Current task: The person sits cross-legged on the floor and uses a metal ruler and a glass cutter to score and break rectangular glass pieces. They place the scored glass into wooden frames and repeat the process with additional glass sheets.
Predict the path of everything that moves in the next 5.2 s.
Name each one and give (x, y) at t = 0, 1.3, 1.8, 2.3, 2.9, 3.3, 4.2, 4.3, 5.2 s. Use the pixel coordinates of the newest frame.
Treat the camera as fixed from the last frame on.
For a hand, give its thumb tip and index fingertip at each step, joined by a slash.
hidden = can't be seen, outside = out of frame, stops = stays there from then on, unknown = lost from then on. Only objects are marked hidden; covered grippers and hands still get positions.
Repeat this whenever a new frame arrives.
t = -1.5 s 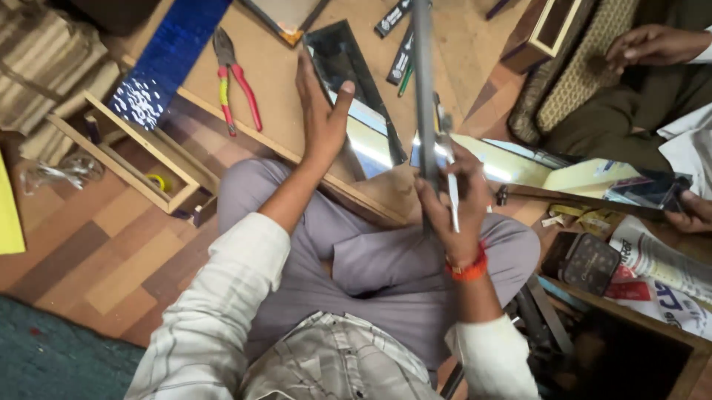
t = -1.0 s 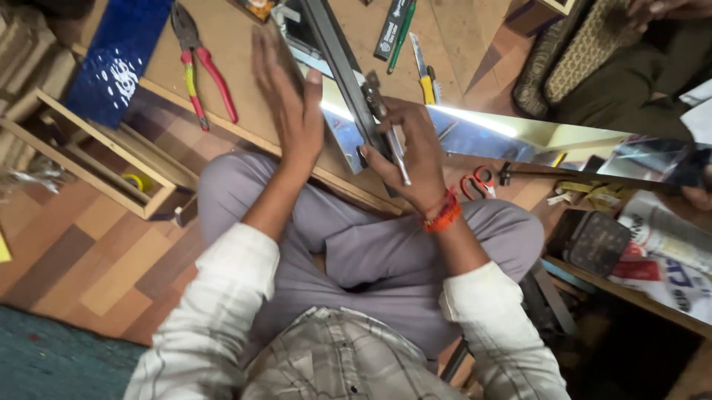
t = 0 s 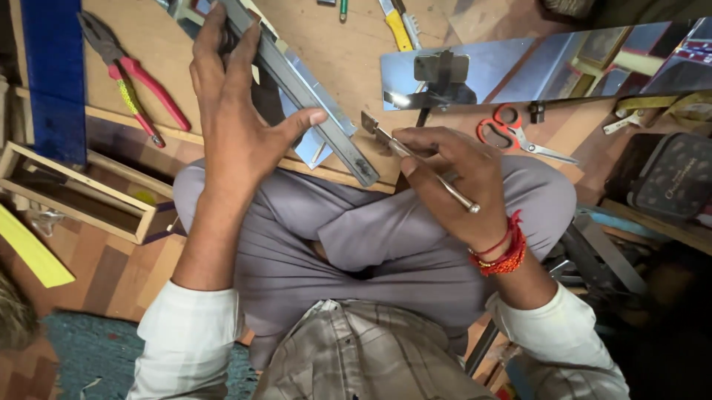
grey metal ruler: (295, 87) (286, 73) (286, 74) (288, 75) (299, 84) (312, 59) (357, 143) stops
silver glass cutter: (421, 164) hidden hidden outside (401, 182) (393, 122) (392, 91) (377, 100) (343, 86)
short rectangular mirrored glass piece: (284, 94) (284, 94) (284, 94) (284, 94) (284, 94) (284, 94) (166, 87) (166, 85) (126, 95)
left hand: (320, 121)/(254, 29) (322, 116)/(244, 21) (321, 117)/(245, 22) (321, 116)/(248, 29) (322, 116)/(251, 36) (325, 79)/(246, 11) (233, 152)/(171, 110) (224, 151)/(163, 100) (176, 156)/(110, 104)

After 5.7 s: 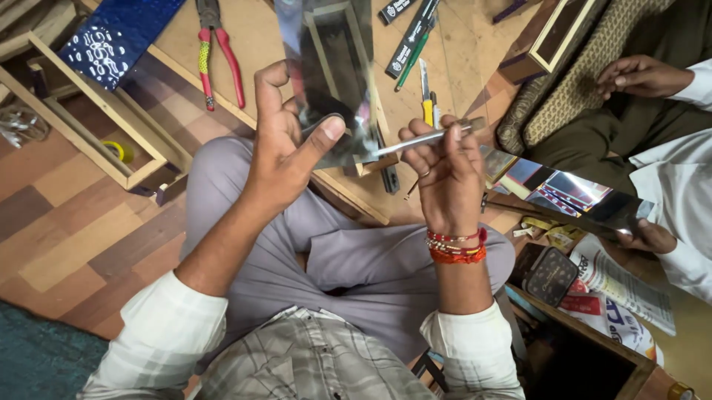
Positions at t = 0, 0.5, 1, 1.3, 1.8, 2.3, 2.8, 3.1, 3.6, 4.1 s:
short rectangular mirrored glass piece: (329, 69) (335, 69) (338, 65) (338, 62) (348, 67) (347, 71) (351, 74) (350, 74) (353, 70) (353, 66)
left hand: (339, 123)/(304, 72) (341, 125)/(306, 72) (339, 123)/(300, 70) (337, 123)/(293, 65) (345, 129)/(309, 73) (351, 131)/(319, 75) (354, 134)/(321, 78) (354, 132)/(320, 75) (350, 128)/(312, 68) (346, 130)/(309, 68)
right hand: (461, 131)/(446, 122) (460, 130)/(443, 121) (458, 129)/(441, 121) (459, 131)/(442, 124) (465, 137)/(447, 128) (469, 140)/(451, 131) (469, 143)/(451, 135) (466, 142)/(448, 133) (465, 138)/(448, 129) (463, 136)/(445, 126)

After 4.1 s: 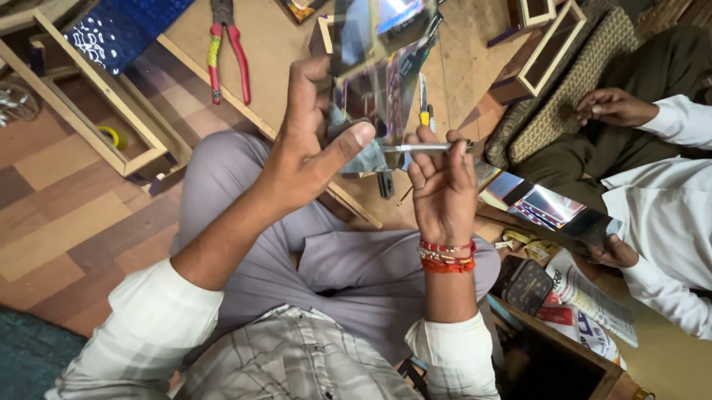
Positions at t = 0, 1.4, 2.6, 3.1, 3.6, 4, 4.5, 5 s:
silver glass cutter: (421, 148) (411, 125) stops
short rectangular mirrored glass piece: (378, 72) (67, 19) hidden outside outside outside outside outside
red-handled pliers: (227, 42) (229, 24) outside outside outside outside outside (241, 79)
left hand: (367, 132)/(336, 71) (115, 53)/outside unknown
right hand: (465, 148)/(449, 138) (213, 56)/(247, 53) outside outside outside outside outside (248, 105)/(252, 86)

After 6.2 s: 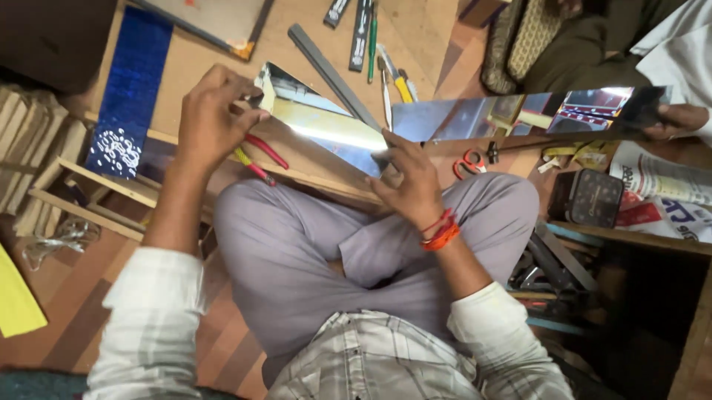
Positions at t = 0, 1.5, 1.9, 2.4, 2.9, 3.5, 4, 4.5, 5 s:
short rectangular mirrored glass piece: (328, 124) (312, 138) (355, 147) (315, 140) (310, 142) (315, 148) (307, 127) outside hidden
wooden box frame with dark sides: (317, 144) (317, 144) (317, 144) (317, 144) (317, 144) (306, 154) (314, 142) outside outside
left hand: (267, 115)/(259, 89) (266, 139)/(242, 92) (262, 136)/(253, 118) (270, 133)/(258, 108) (361, 220)/(362, 164) (254, 128)/(242, 102) (255, 128)/(239, 104) (244, 172)/(228, 153) (246, 167)/(235, 153)
right hand: (370, 179)/(377, 155) (356, 175)/(369, 139) (231, 100)/(252, 42) (367, 134)/(401, 91) (376, 188)/(380, 160) (370, 184)/(381, 162) (343, 175)/(347, 140) outside outside

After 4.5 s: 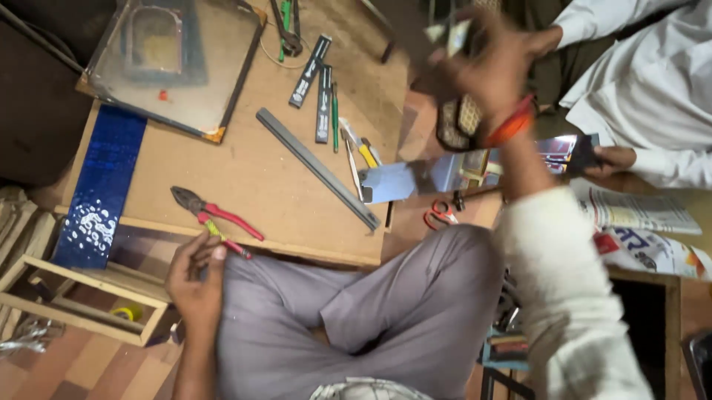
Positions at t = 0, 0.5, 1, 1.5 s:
wooden box frame with dark sides: (428, 44) outside outside (313, 32)
left hand: (220, 249)/(204, 231) (222, 242)/(211, 229) (226, 235)/(218, 225) (137, 278)/(92, 288)
right hand: (435, 61)/(460, 25) outside outside (364, 84)/(352, 59)

